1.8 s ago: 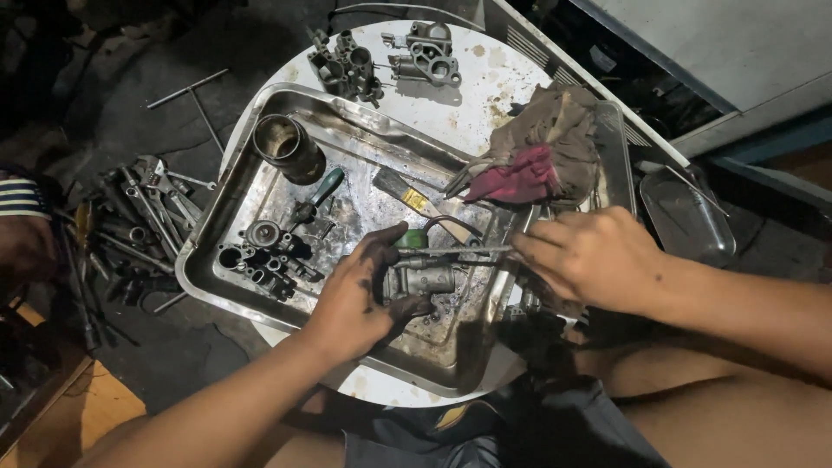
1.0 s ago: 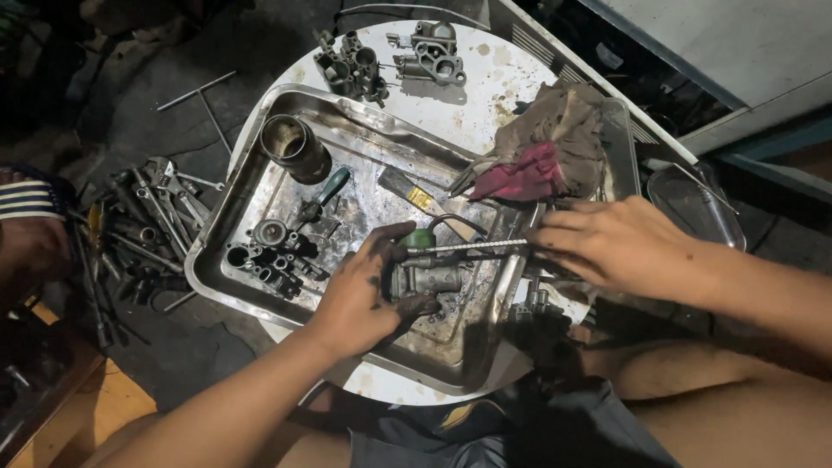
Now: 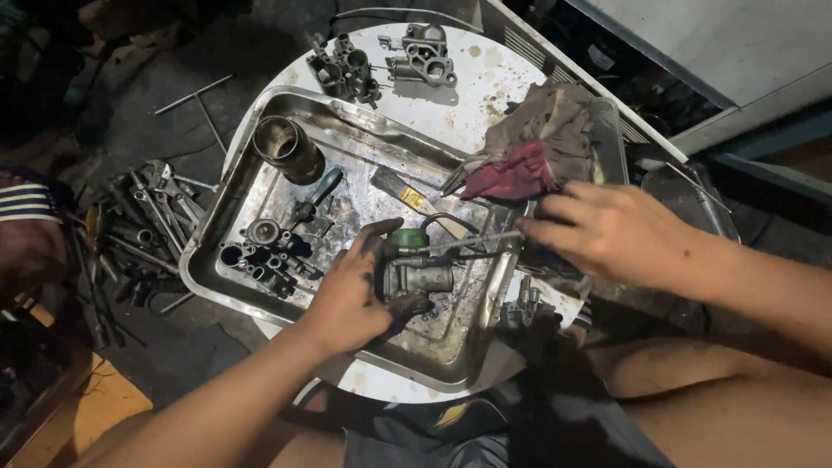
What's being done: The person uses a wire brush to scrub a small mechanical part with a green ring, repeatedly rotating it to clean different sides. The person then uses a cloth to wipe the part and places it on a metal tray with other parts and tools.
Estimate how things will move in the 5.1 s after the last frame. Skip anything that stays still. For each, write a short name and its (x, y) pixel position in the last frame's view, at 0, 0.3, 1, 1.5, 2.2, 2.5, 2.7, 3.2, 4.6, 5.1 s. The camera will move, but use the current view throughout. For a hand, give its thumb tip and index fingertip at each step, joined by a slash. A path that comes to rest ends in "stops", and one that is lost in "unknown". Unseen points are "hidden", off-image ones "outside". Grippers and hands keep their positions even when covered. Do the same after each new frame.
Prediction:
long screwdriver with dark handle: (501, 237) (491, 246) (496, 235) (494, 241) (490, 231) (487, 240) (490, 250) (495, 236) (570, 135) (542, 166)
carburetor with green ring: (415, 269) (410, 267) (414, 267) (413, 267) (413, 265) (411, 263) (411, 264) (415, 264) (384, 256) (414, 320)
left hand: (424, 303)/(409, 233) (420, 298)/(403, 256) (416, 300)/(400, 236) (409, 299)/(397, 247) (418, 301)/(401, 236) (423, 301)/(403, 251) (422, 295)/(407, 246) (419, 296)/(398, 241) (361, 254)/(371, 217) (358, 346)/(413, 271)
right hand: (568, 227)/(527, 228) (528, 269)/(511, 258) (553, 238)/(529, 221) (524, 256)/(524, 248) (531, 238)/(512, 237) (524, 258)/(516, 252) (519, 264)/(510, 260) (538, 254)/(520, 243) (559, 166)/(543, 153) (516, 254)/(507, 236)

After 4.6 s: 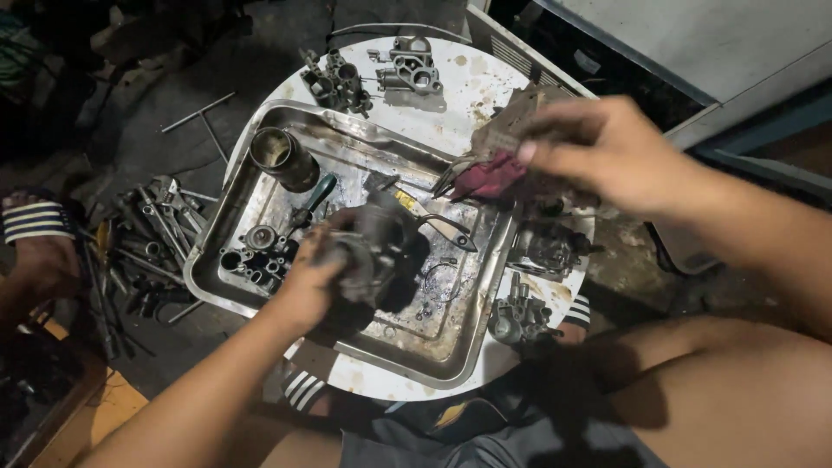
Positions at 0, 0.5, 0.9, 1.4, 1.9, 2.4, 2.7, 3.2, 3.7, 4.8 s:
long screwdriver with dark handle: (536, 130) (505, 157) (462, 192) (440, 177) (440, 166) (444, 148) (451, 184) (443, 234) (448, 227) hidden
carburetor with green ring: (372, 254) (391, 305) (384, 296) (385, 276) (381, 270) (366, 256) (351, 251) (338, 242) (339, 242) (402, 278)
left hand: (350, 251)/(359, 217) (338, 328)/(391, 260) (323, 303)/(392, 257) (343, 302)/(368, 226) (339, 302)/(369, 225) (320, 254)/(382, 221) (315, 253)/(336, 239) (308, 256)/(314, 243) (307, 256)/(313, 247) (378, 303)/(386, 286)
right hand: (526, 159)/(513, 148) (482, 239)/(479, 225) (447, 304)/(443, 268) (417, 278)/(402, 240) (426, 273)/(410, 250) (414, 237)/(418, 203) (457, 237)/(457, 200) (462, 256)/(448, 235) (468, 250)/(457, 233) (441, 283)/(447, 267)

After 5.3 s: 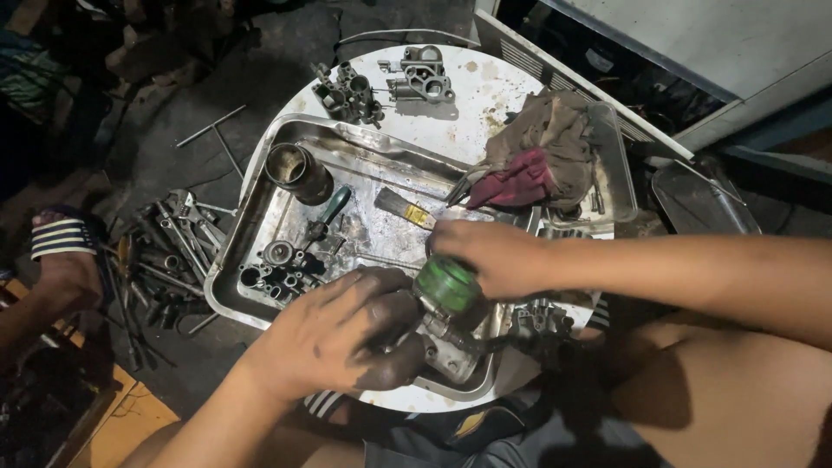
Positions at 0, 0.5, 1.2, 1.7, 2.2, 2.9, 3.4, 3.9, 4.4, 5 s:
carburetor with green ring: (439, 319) (421, 319) (426, 331) (431, 348) (428, 338) (385, 239) (378, 224) (384, 241) stops
metal hose clamp: hidden (434, 242) (460, 271) (448, 316) (443, 300) (442, 165) (437, 164) (426, 158) (403, 169) (411, 161)
left hand: (377, 312)/(411, 347) (376, 314)/(390, 335) (413, 346)/(409, 361) (404, 382)/(421, 362) (399, 373)/(410, 355) (374, 281)/(375, 219) (382, 276)/(387, 215) (392, 218)/(394, 178) (361, 225)/(366, 176) (357, 206)/(355, 160)
right hand: (462, 291)/(435, 260) (465, 260)/(447, 240) (492, 297)/(492, 282) (487, 337)/(439, 294) (474, 318)/(430, 275) (440, 132)/(434, 126) (453, 121)/(435, 143) (456, 117)/(439, 150) (419, 136)/(418, 165) (439, 116)/(432, 144)

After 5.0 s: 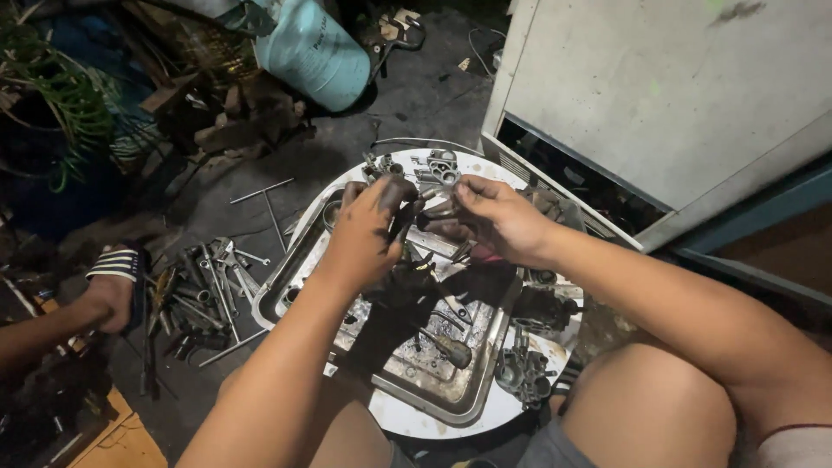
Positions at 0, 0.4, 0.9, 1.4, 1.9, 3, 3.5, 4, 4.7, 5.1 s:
long screwdriver with dark handle: (437, 342) (437, 342) (437, 342) (437, 342) (437, 342) (437, 342) (437, 342) (437, 342) (433, 337) (472, 307)
metal hose clamp: (437, 208) (435, 213) (438, 199) (421, 195) (429, 205) (425, 208) (371, 207) (344, 204) (391, 226) (363, 216)
left hand: (398, 234)/(403, 204) (406, 212)/(417, 200) (430, 196)/(426, 188) (438, 212)/(413, 211) (440, 221)/(423, 173) (430, 217)/(425, 201) (376, 206)/(368, 190) (360, 194)/(348, 172) (409, 227)/(406, 212) (366, 210)/(365, 198)
right hand: (457, 183)/(451, 200) (456, 185)/(455, 207) (459, 167)/(451, 186) (434, 191)/(433, 183) (442, 194)/(440, 197) (442, 203)/(442, 201) (449, 300)/(456, 286) (468, 303)/(456, 295) (442, 350)/(442, 327) (482, 312)/(458, 278)

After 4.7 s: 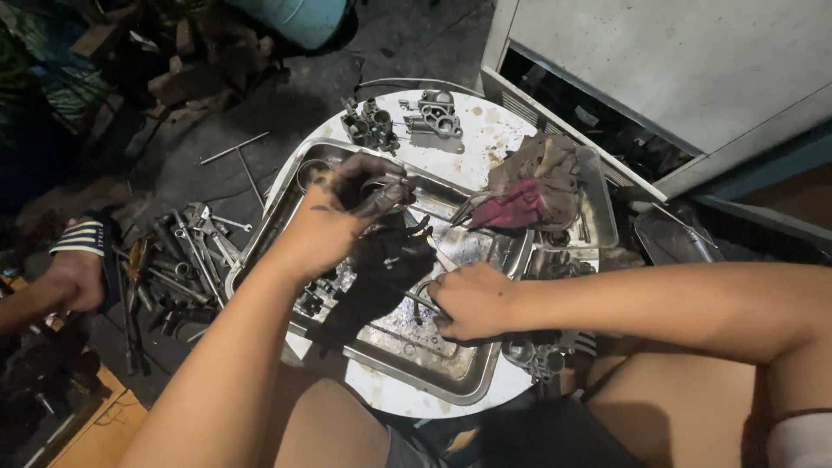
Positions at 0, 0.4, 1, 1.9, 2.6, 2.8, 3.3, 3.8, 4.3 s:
long screwdriver with dark handle: (435, 309) (475, 271) (501, 187) (513, 189) (515, 214) (524, 229) (521, 365) (509, 415) (526, 445)
metal hose clamp: (380, 192) (342, 181) (371, 198) (386, 207) (382, 209) (392, 221) (372, 279) (398, 336) (416, 375)
left hand: (402, 193)/(397, 173) (344, 175)/(344, 156) (389, 205)/(392, 191) (392, 202)/(401, 221) (397, 200)/(390, 227) (401, 224)/(395, 180) (388, 291)/(410, 268) (397, 354)/(410, 346) (402, 407)/(413, 389)
right hand: (447, 328)/(446, 301) (494, 290)/(463, 247) (540, 217)/(525, 199) (563, 193)/(556, 194) (532, 229)/(513, 217) (577, 209)/(571, 210) (562, 342)/(562, 298) (529, 399)/(524, 379) (536, 421)/(530, 397)

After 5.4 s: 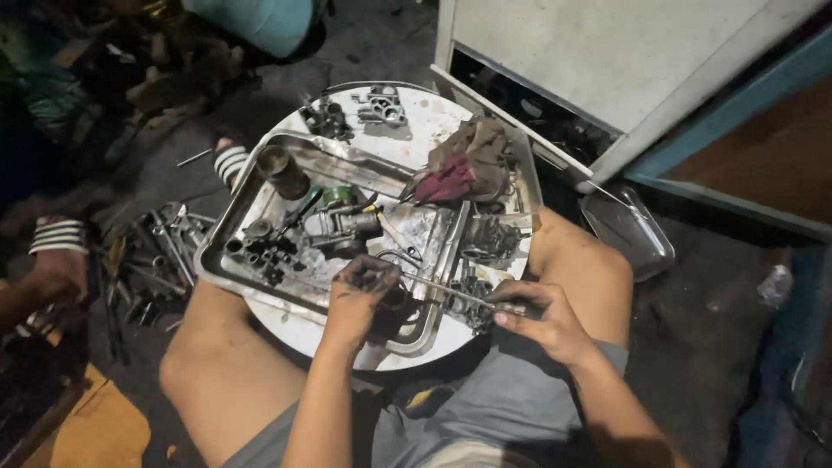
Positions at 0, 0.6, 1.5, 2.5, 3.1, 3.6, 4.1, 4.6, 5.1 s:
long screwdriver with dark handle: (473, 299) (433, 263) (422, 251) (418, 241) (422, 245) (428, 248) (424, 248) (413, 245) (414, 254)
metal hose clamp: (381, 279) (349, 256) (346, 255) (336, 256) (337, 259) (335, 258) (341, 263) (334, 256) (334, 267)
left hand: (397, 270)/(389, 265) (355, 248)/(360, 233) (349, 248)/(356, 246) (340, 249)/(346, 248) (341, 250)/(348, 249) (350, 254)/(352, 248) (356, 256)/(358, 255) (337, 246)/(350, 253) (334, 255)/(347, 258)
right hand: (491, 318)/(488, 303) (454, 277)/(455, 264) (442, 265)/(439, 250) (445, 239)/(448, 218) (448, 261)/(453, 232) (456, 232)/(466, 237) (460, 252)/(458, 230) (436, 247)/(445, 225) (446, 244)/(456, 252)

